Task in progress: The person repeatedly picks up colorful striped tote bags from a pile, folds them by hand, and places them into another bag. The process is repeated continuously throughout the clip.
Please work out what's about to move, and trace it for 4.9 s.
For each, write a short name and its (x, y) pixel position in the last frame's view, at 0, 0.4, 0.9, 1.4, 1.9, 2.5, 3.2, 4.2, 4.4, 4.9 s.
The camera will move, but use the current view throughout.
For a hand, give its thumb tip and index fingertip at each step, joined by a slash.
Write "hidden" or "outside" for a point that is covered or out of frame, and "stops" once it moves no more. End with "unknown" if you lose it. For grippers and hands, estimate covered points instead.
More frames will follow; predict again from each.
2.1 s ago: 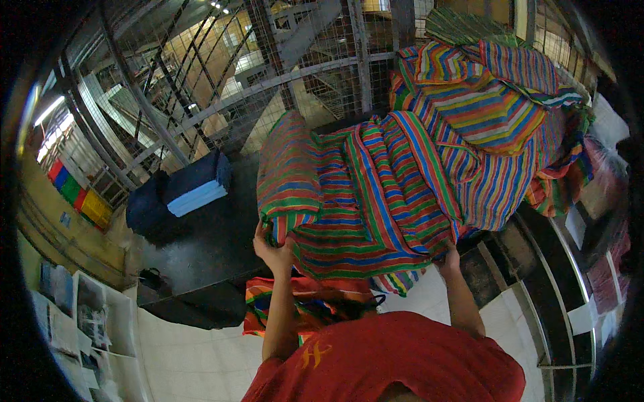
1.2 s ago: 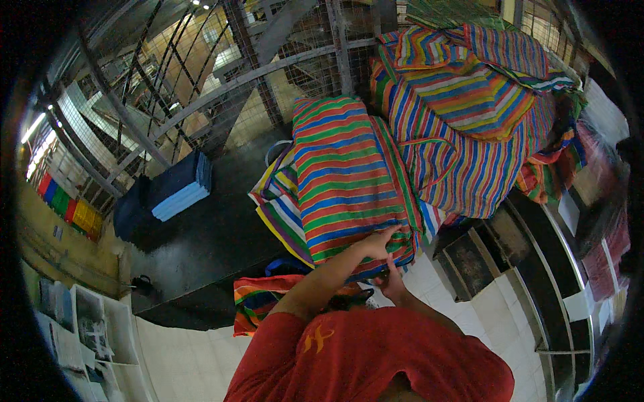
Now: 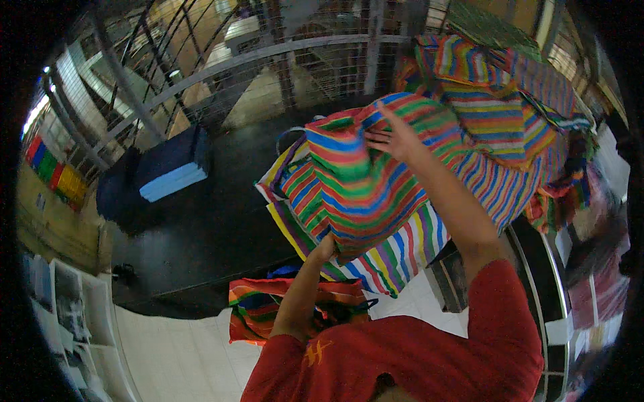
red, green and blue striped tote bag: (367, 176) (347, 190) (358, 172) (331, 226) (277, 290) (286, 348) (269, 355) (265, 306) (262, 314) (266, 317)
orange striped tote bag with blue handles: (297, 307) (297, 307) (297, 307) (297, 307) (297, 307) (264, 339) (288, 351) (289, 331) (271, 329) (272, 320)
left hand: (332, 224)/(343, 224) (311, 194)/(270, 194) (306, 193)/(286, 195) (271, 270)/(267, 223) (207, 316)/(187, 311) (275, 373)/(272, 366) (285, 387)/(285, 383) (316, 340)/(313, 317) (306, 331)/(301, 314) (307, 330)/(300, 317)
right hand: (380, 107)/(375, 117) (331, 166)/(342, 152) (330, 158)/(341, 132) (359, 226)/(314, 130) (288, 293)/(268, 260) (296, 319)/(289, 308) (267, 331)/(268, 316) (336, 319)/(340, 318) (324, 322)/(333, 322) (330, 325)/(334, 320)

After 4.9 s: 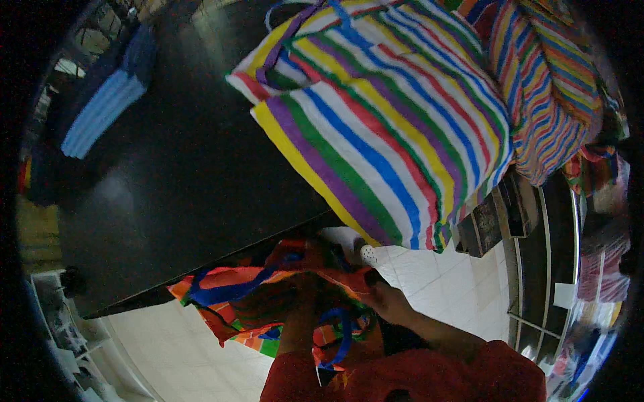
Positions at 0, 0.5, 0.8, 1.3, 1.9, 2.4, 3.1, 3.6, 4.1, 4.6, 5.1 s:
white multicolor striped tote bag: (382, 121) (382, 121) (382, 121) (382, 121) (389, 120) (449, 189) (440, 153) (483, 120) (348, 105) (330, 126) (340, 111)
orange striped tote bag with blue handles: (282, 301) (283, 297) (279, 310) (297, 338) (297, 328) stops
left hand: (318, 288)/(306, 270) (309, 351)/(308, 336) (285, 349)/(272, 330) (340, 331)/(343, 305) (379, 330)/(403, 292) outside (454, 311)/(468, 279) (457, 327)/(413, 273) (197, 224)/(204, 223) (201, 300)/(210, 263) (484, 66)/(433, 62)
right hand: (367, 298)/(371, 288) (442, 230)/(423, 230) (443, 225)/(435, 227) (438, 229)/(433, 234) (428, 246)/(424, 250) (526, 382)/(507, 380) (535, 297)/(525, 286) (621, 255)/(610, 204) (370, 90)/(367, 56) (344, 146)/(331, 103) (428, 176)/(411, 155)

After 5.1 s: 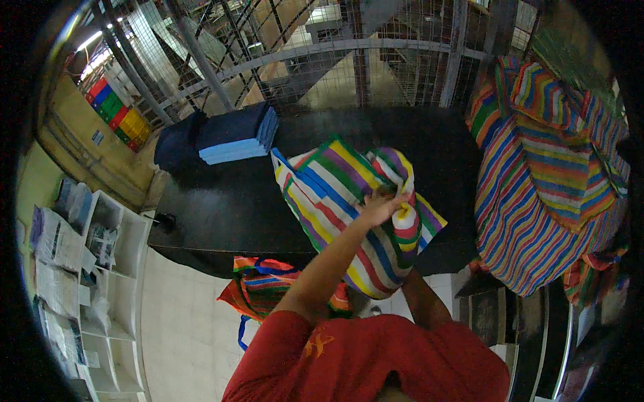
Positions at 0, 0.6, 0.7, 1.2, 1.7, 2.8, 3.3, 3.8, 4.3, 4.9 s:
white multicolor striped tote bag: (357, 211) (357, 221) (357, 219) (342, 228) (248, 238) (270, 319) (262, 313) (256, 306) (231, 295) (281, 302)
orange striped tote bag with blue handles: (277, 291) (277, 291) (277, 291) (279, 304) (287, 305) (283, 321) (301, 319) (301, 319) (295, 307) (284, 310)
left hand: (408, 197)/(397, 192) (396, 242)/(396, 228) (388, 253)/(391, 241) (303, 332)/(297, 317) (272, 338)/(274, 332) (252, 357)/(248, 344) (284, 309)/(271, 294) (278, 310)/(270, 298) (238, 319)/(242, 322) (225, 330)/(229, 330)
right hand: (379, 258)/(379, 245) (391, 212)/(418, 172) (389, 210)/(410, 175) (381, 211)/(383, 198) (287, 277)/(283, 240) (313, 312)/(316, 303) (305, 340)/(305, 320) (291, 336)/(296, 332) (267, 323)/(262, 301) (270, 311)/(265, 302)

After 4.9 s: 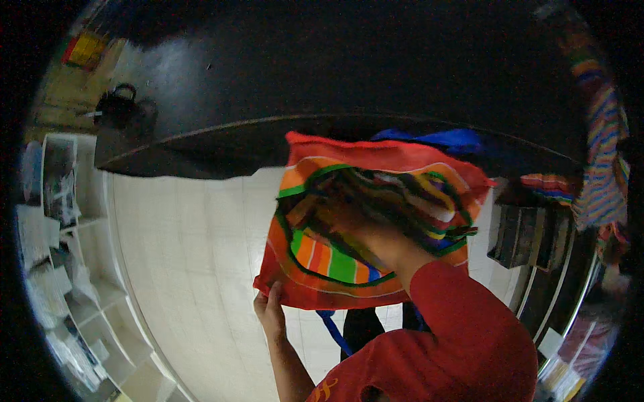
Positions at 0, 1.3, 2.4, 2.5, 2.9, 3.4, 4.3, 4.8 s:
white multicolor striped tote bag: (387, 211) (448, 180) stops
orange striped tote bag with blue handles: (372, 221) (427, 197) stops
yellow, blue and orange striped tote bag: hidden hidden hidden hidden hidden (599, 72) (545, 78) (532, 83)
left hand: (274, 285)/(277, 279) (470, 267)/(457, 240) (623, 168)/(613, 131) (625, 142)/(613, 118) (603, 110)/(601, 107) unknown
right hand: (327, 221)/(318, 208) (558, 243)/(558, 239) unknown

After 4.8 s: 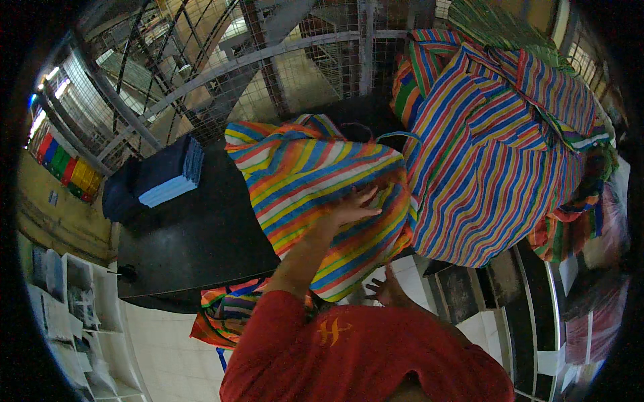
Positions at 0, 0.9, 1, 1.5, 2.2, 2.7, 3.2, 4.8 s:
orange striped tote bag with blue handles: (233, 317) (233, 317) (233, 317) (233, 317) (233, 317) (233, 317) (233, 317) (280, 322)
yellow, blue and orange striped tote bag: (327, 201) (340, 201) (339, 202) (365, 199) (326, 211) (331, 216) (291, 237) (262, 340)
left hand: (379, 213)/(372, 187) (322, 174)/(314, 160) (314, 174)/(308, 160) (330, 202)/(326, 188) (282, 243)/(281, 236) (269, 193)/(257, 202) (240, 243)/(239, 234) (270, 389)/(265, 379)
right hand: (390, 264)/(377, 269) (396, 273)/(395, 268) (395, 272)/(393, 266) (439, 194)/(428, 193) (314, 190)/(328, 167) (316, 207)/(330, 187) (300, 209)/(250, 174) (267, 316)/(267, 303)

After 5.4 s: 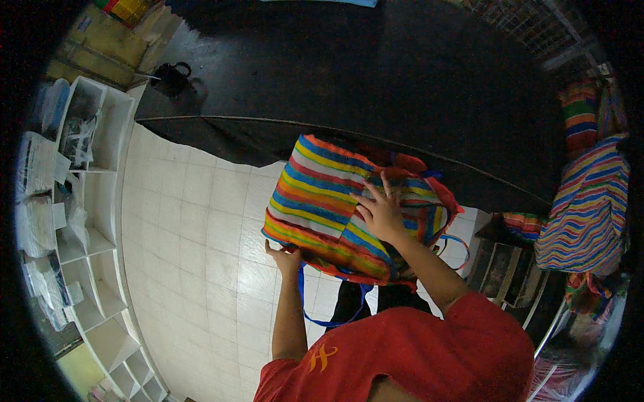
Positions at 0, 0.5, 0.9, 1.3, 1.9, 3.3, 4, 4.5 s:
orange striped tote bag with blue handles: (387, 221) (359, 221) (358, 216) (354, 222) (355, 232) (367, 222) stops
yellow, blue and orange striped tote bag: (347, 213) (358, 224) (372, 215) (356, 205) (351, 210) (356, 227) stops
blue, pink and yellow narrow-striped tote bag: (586, 211) (586, 211) (586, 211) (586, 211) (586, 211) (586, 211) (577, 199) (576, 180)
left hand: (294, 246)/(273, 239) (297, 281)/(294, 275) (296, 292)/(292, 286) (283, 276)/(272, 268) (365, 245)/(381, 221) (387, 259)/(390, 242) (497, 275)/(499, 253) (546, 241)/(540, 217)
right hand: (357, 210)/(351, 188) (348, 249)/(340, 225) (334, 225)/(335, 212) (330, 222)/(332, 217) (421, 229)/(440, 207) (428, 289)/(430, 275) (532, 226)/(548, 213) (608, 172)/(610, 158)

